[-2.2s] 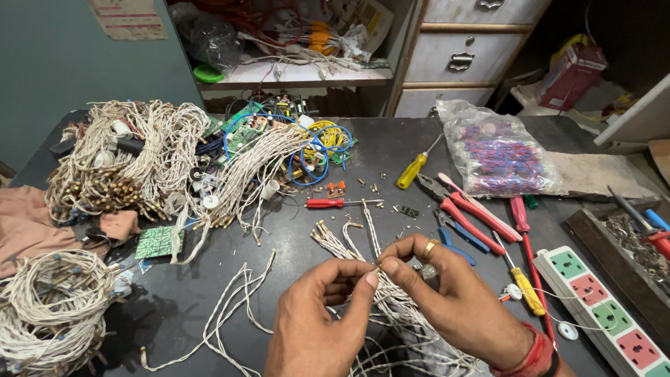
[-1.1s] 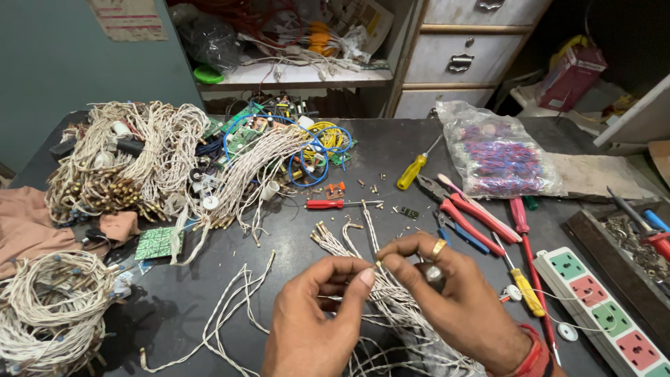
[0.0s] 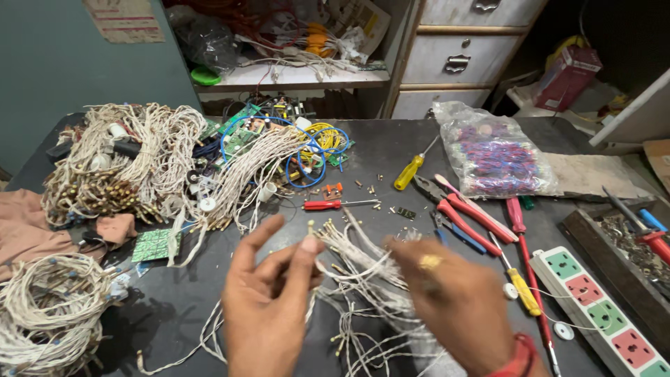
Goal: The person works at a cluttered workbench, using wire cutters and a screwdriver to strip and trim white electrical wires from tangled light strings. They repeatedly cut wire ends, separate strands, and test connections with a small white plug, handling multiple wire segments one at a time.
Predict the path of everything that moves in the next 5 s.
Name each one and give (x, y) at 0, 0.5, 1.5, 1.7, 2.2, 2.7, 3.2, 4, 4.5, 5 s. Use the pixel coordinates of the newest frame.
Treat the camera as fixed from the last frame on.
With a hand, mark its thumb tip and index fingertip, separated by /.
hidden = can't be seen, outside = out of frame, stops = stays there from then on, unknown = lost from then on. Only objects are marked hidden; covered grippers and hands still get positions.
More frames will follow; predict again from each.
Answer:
white twisted light string with small plug: (375, 281) (389, 277) (387, 293) (387, 293) (381, 287) (385, 296) (395, 297) (404, 298) stops
clear-handled tester screwdriver: hidden hidden hidden hidden hidden (469, 285) (468, 277) (476, 254) (467, 257) (458, 258)
left hand: (308, 247)/(281, 225) (353, 277)/(345, 257) (334, 315)/(332, 305) (331, 324)/(327, 314) (335, 315)/(328, 307) (331, 295)/(321, 283) (377, 291)/(365, 269) (392, 298)/(379, 295) (396, 305)/(389, 297) (397, 305)/(388, 299)
right hand: (396, 262)/(388, 244) (364, 320)/(354, 289) (355, 375)/(338, 347) outside/(346, 365) (404, 295)/(397, 274) (419, 300)/(406, 288) (408, 279)/(402, 273) (537, 221)/(521, 209) (517, 226)/(503, 217) (508, 230)/(489, 217)

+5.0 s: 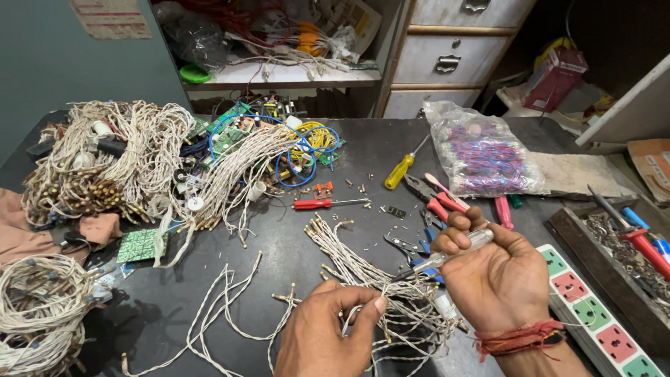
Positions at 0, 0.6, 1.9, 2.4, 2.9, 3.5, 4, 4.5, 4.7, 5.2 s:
white twisted light string with small plug: (396, 295) (396, 294) (394, 300) (394, 298) (393, 295) (390, 291) (383, 293) (377, 288) (376, 289) (364, 286)
clear-handled tester screwdriver: (445, 254) (443, 255) (446, 253) (439, 253) (436, 251) (486, 259) (474, 268) (510, 258) (516, 252) (524, 243)
left hand: (385, 301)/(376, 295) (382, 301)/(375, 299) (375, 298)/(367, 298) (375, 300)/(367, 300) (377, 300)/(367, 299) (368, 284)/(359, 284) (352, 268)/(338, 267) (227, 235)/(213, 241) (189, 237)/(171, 240) (273, 247)/(263, 233)
right hand: (494, 226)/(475, 214) (492, 227)/(470, 209) (496, 225)/(484, 211) (487, 222)/(471, 210) (486, 219)/(462, 204) (504, 195)/(480, 200) (422, 290)/(414, 284) (458, 280)/(449, 275) (458, 268)/(449, 263) (459, 251)/(448, 241)

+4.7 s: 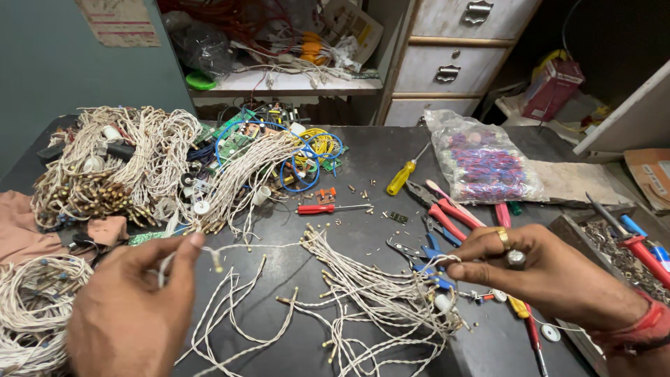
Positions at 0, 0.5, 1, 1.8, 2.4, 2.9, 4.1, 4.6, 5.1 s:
white twisted light string with small plug: (379, 295) (367, 292) (368, 279) (395, 278) (406, 281) (369, 277) (369, 276) (365, 275) (375, 279)
clear-handled tester screwdriver: (515, 259) (523, 250) (533, 246) (544, 250) (494, 273) (525, 234) (474, 235) (543, 219) outside
left hand: (197, 243)/(178, 247) (279, 253)/(269, 240) (430, 314)/(419, 309) (389, 286)/(383, 288) (395, 284)/(398, 273) (394, 283)/(403, 277) (398, 287)/(404, 285) (400, 291)/(402, 283) (397, 292)/(397, 293)
right hand: (459, 275)/(451, 270) (460, 258)/(449, 249) (463, 244)/(446, 220) (486, 260)/(483, 258) (440, 298)/(440, 296) (600, 180)/(539, 152) (529, 201)/(508, 180) (623, 178)/(590, 158) (639, 269)/(646, 276)

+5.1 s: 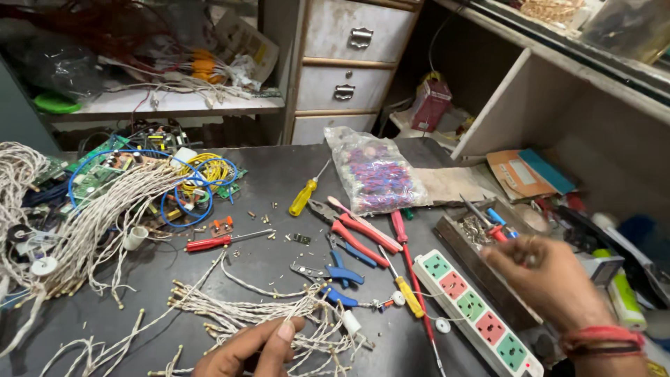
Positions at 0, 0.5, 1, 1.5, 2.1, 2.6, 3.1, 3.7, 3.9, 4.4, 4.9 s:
clear-handled tester screwdriver: (529, 260) (495, 284) hidden hidden (476, 278) (478, 276) (446, 254) (379, 265) (376, 267) stops
thin white power lead wire: (445, 317) (438, 309) (441, 312) (437, 312) (427, 288) (427, 279) (431, 312) stops
left hand: (290, 321)/(292, 320) (289, 320)/(290, 315) (290, 321)/(290, 316) (289, 321)/(290, 318) (292, 320)/(294, 318) (293, 320)/(295, 314) (299, 332)/(297, 318) stops
right hand: (487, 254)/(495, 258) (462, 293)/(469, 292) (462, 293)/(467, 298) (457, 294)/(464, 298) (445, 284)/(443, 273) (446, 282)/(450, 277) (494, 217)/(453, 193) (423, 228)/(402, 209) (418, 231)/(398, 211) stops

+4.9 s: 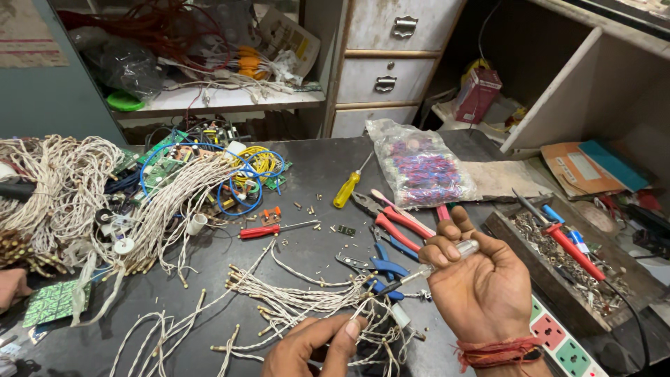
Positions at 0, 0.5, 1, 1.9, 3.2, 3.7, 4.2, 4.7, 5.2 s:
white twisted light string with small plug: (319, 299) (319, 300) (319, 297) (325, 302) (363, 302) (339, 296) (339, 299) (330, 300) (347, 313)
clear-handled tester screwdriver: (431, 266) (432, 267) (465, 271) (529, 269) (525, 283) (515, 308) (517, 300) (514, 309) (532, 283)
left hand: (354, 323)/(356, 313) (355, 322)/(357, 314) (340, 308)/(343, 294) (375, 357)/(368, 324) (357, 311)/(352, 293) (357, 321)/(354, 304) (347, 330)/(344, 310) (350, 321)/(348, 315) (345, 311)/(338, 306)
right hand: (478, 233)/(460, 214) (479, 235)/(459, 215) (420, 270)/(413, 269) (476, 266)/(476, 273) (470, 293)/(467, 293) (466, 336)/(468, 337) (468, 329)/(466, 322) (469, 341)/(462, 331) (485, 258)/(473, 260)

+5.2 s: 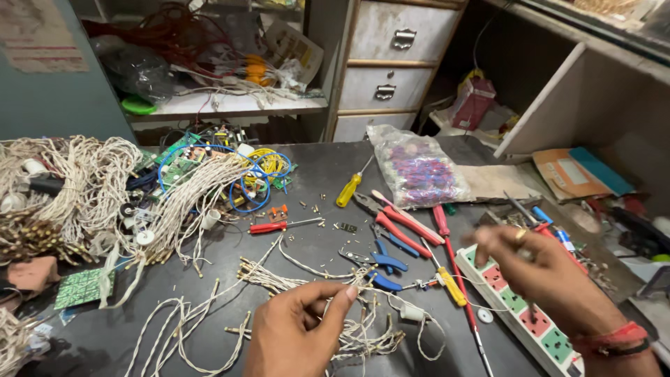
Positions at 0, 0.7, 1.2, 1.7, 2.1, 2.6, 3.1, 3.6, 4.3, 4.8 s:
white twisted light string with small plug: (356, 293) (344, 305) (336, 297) (340, 292) (340, 289) (339, 290) (339, 289) (339, 290) (304, 287) (313, 295)
clear-handled tester screwdriver: (527, 267) (457, 274) (440, 274) (438, 274) (440, 268) (439, 269) (440, 269) (441, 266) (474, 273) hidden
left hand: (354, 290)/(347, 288) (336, 287)/(328, 284) (326, 295)/(320, 289) (326, 291)/(319, 285) (325, 291)/(317, 286) (324, 293)/(317, 286) (324, 293)/(316, 287) (325, 294)/(318, 287) (337, 303)/(339, 285) (310, 311)/(301, 281)
right hand: (483, 244)/(472, 248) (492, 226)/(481, 212) (474, 228)/(459, 214) (463, 224)/(448, 212) (472, 226)/(450, 209) (470, 226)/(449, 208) (472, 226)/(450, 209) (471, 224)/(451, 208) (495, 205)/(495, 214) unknown

